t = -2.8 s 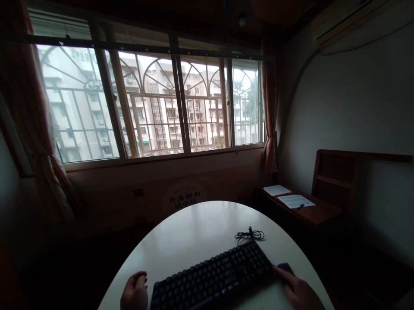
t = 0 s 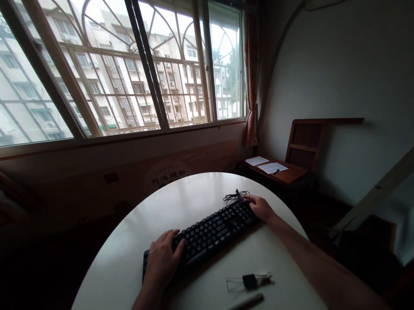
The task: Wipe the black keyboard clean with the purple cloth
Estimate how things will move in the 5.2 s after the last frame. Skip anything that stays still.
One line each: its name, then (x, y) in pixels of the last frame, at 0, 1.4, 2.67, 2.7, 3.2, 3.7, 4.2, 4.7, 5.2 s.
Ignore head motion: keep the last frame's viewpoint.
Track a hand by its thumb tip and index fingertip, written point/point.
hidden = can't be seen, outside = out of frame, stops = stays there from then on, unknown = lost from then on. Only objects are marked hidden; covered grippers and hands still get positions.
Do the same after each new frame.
purple cloth: hidden (270, 224) (265, 234) (266, 234) (265, 232) (267, 232) (264, 232) (254, 241) (249, 244)
left hand: (182, 241)/(180, 232) (183, 242)/(181, 233) (184, 243)/(180, 231) (184, 243)/(181, 231) (182, 245)/(180, 234) (160, 246)/(157, 241) (165, 244)/(162, 241) (167, 242)/(168, 242) (168, 241)/(169, 242)
right hand: (251, 202)/(243, 196) (261, 211)/(255, 213) (261, 218)/(259, 219) (262, 217)/(260, 218) (262, 216)/(260, 216) (261, 217)/(259, 216) (259, 219)/(259, 218) (249, 226)/(247, 226) (245, 225)/(243, 227)

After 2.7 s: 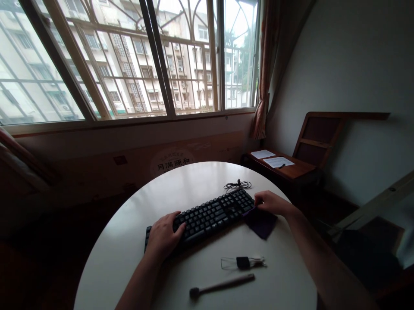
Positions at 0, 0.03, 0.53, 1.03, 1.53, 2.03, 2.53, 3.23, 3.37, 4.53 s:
purple cloth: (261, 223) (262, 223) (261, 221) (263, 221) (260, 221) (250, 229) (244, 230) (240, 233) (243, 233) (241, 235)
left hand: (182, 223)/(180, 213) (182, 223)/(180, 213) (180, 225)/(178, 215) (160, 224)/(157, 219) (165, 222)/(162, 220) (166, 221)/(168, 221) (167, 220)/(168, 221) (166, 222)/(168, 221) (167, 222)/(168, 221) (167, 215)/(169, 218)
right hand: (258, 207)/(256, 208) (259, 207)/(257, 208) (260, 206)/(259, 206) (259, 207)/(257, 206) (257, 209)/(257, 208) (247, 214)/(244, 214) (242, 213)/(240, 214) (240, 217)/(234, 217) (243, 216)/(238, 215) (238, 219)/(235, 218)

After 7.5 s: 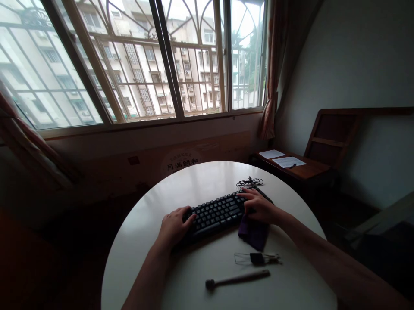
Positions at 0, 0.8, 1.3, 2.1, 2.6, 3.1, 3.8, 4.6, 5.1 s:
purple cloth: (254, 232) (243, 238) (244, 238) (231, 244) (224, 249) (245, 236) (221, 245) (230, 244) (193, 266)
left hand: (194, 215)/(192, 208) (179, 212)/(182, 209) (172, 209)/(178, 215) (170, 208)/(178, 216) (171, 208)/(178, 216) (176, 210)/(179, 216) (181, 212)/(181, 217) (183, 212)/(183, 217) (178, 208)/(181, 216)
right hand: (250, 215)/(248, 215) (240, 220)/(236, 220) (241, 220)/(237, 220) (225, 227)/(222, 227) (216, 232)/(213, 232) (244, 216)/(242, 217) (215, 229)/(213, 228) (229, 226)/(227, 226) (188, 248)/(189, 245)

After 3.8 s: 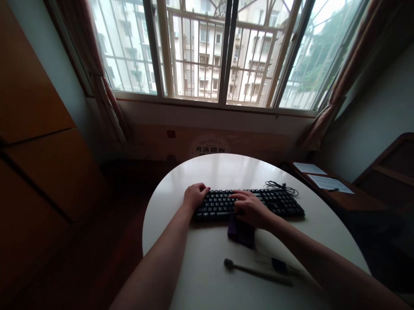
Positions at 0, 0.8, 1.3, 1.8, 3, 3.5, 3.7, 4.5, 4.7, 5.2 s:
purple cloth: (241, 231) (250, 234) (213, 236) (199, 237) (192, 204) (190, 205) (191, 207) (199, 223) (197, 226) (195, 206)
black keyboard: (246, 205) (249, 209) (249, 209) (254, 208) stops
left hand: (209, 188)/(207, 192) (211, 189)/(209, 193) (207, 184)/(207, 191) (187, 173)/(197, 181) (175, 179)/(181, 179) (175, 177)/(182, 179) (173, 175)/(182, 180) stops
right hand: (238, 215)/(237, 214) (252, 218)/(251, 217) (211, 221)/(213, 218) (194, 220)/(197, 217) (199, 193)/(196, 192) (193, 200)/(196, 198) (193, 199)/(199, 197) (195, 212)/(195, 209) (195, 217)/(195, 214) (200, 196)/(200, 197)

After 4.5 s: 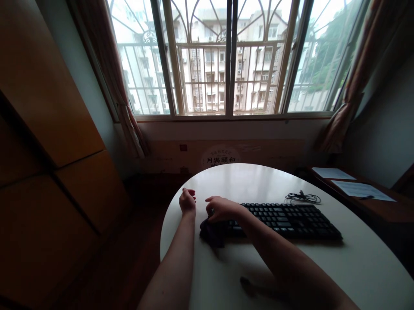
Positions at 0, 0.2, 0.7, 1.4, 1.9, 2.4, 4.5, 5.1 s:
purple cloth: (213, 235) (211, 239) (209, 218) (249, 171) (284, 157) (303, 154) (215, 203) (224, 202)
wire keycap puller with black handle: (295, 282) (295, 282) (295, 282) (295, 282) (295, 282) (275, 263) (261, 282) (261, 282)
left hand: (184, 188)/(194, 192) (184, 188)/(194, 192) (185, 187)/(194, 192) (224, 193)/(222, 202) (293, 290)/(299, 277) (262, 259)/(262, 260) unknown
right hand: (209, 224)/(209, 221) (209, 229)/(209, 226) (213, 207)/(213, 208) (254, 155)/(259, 162) (295, 134)/(296, 145) (325, 128)/(320, 136) (221, 202)/(220, 199) (231, 199)/(227, 199)

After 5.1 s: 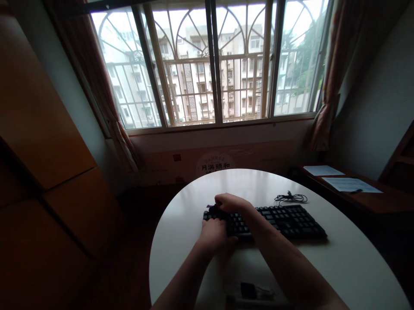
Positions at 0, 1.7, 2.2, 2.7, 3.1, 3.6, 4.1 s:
purple cloth: (215, 211) (209, 211) (219, 209) (230, 207) (221, 209) (222, 209) (247, 211)
black keyboard: (264, 224) (264, 224) (263, 223) (261, 223) (263, 222) (262, 223) (254, 223)
left hand: (237, 241)/(226, 230) (235, 240)/(230, 220) (236, 240)/(226, 231) (238, 237)/(230, 222) (239, 238)/(230, 215) (239, 240)/(230, 217) (239, 239)/(230, 218)
right hand: (221, 207)/(218, 207) (216, 212)/(210, 211) (226, 202)/(220, 203) (233, 200)/(225, 199) (221, 207)/(211, 204) (226, 209)/(218, 210) (239, 206)/(241, 204)

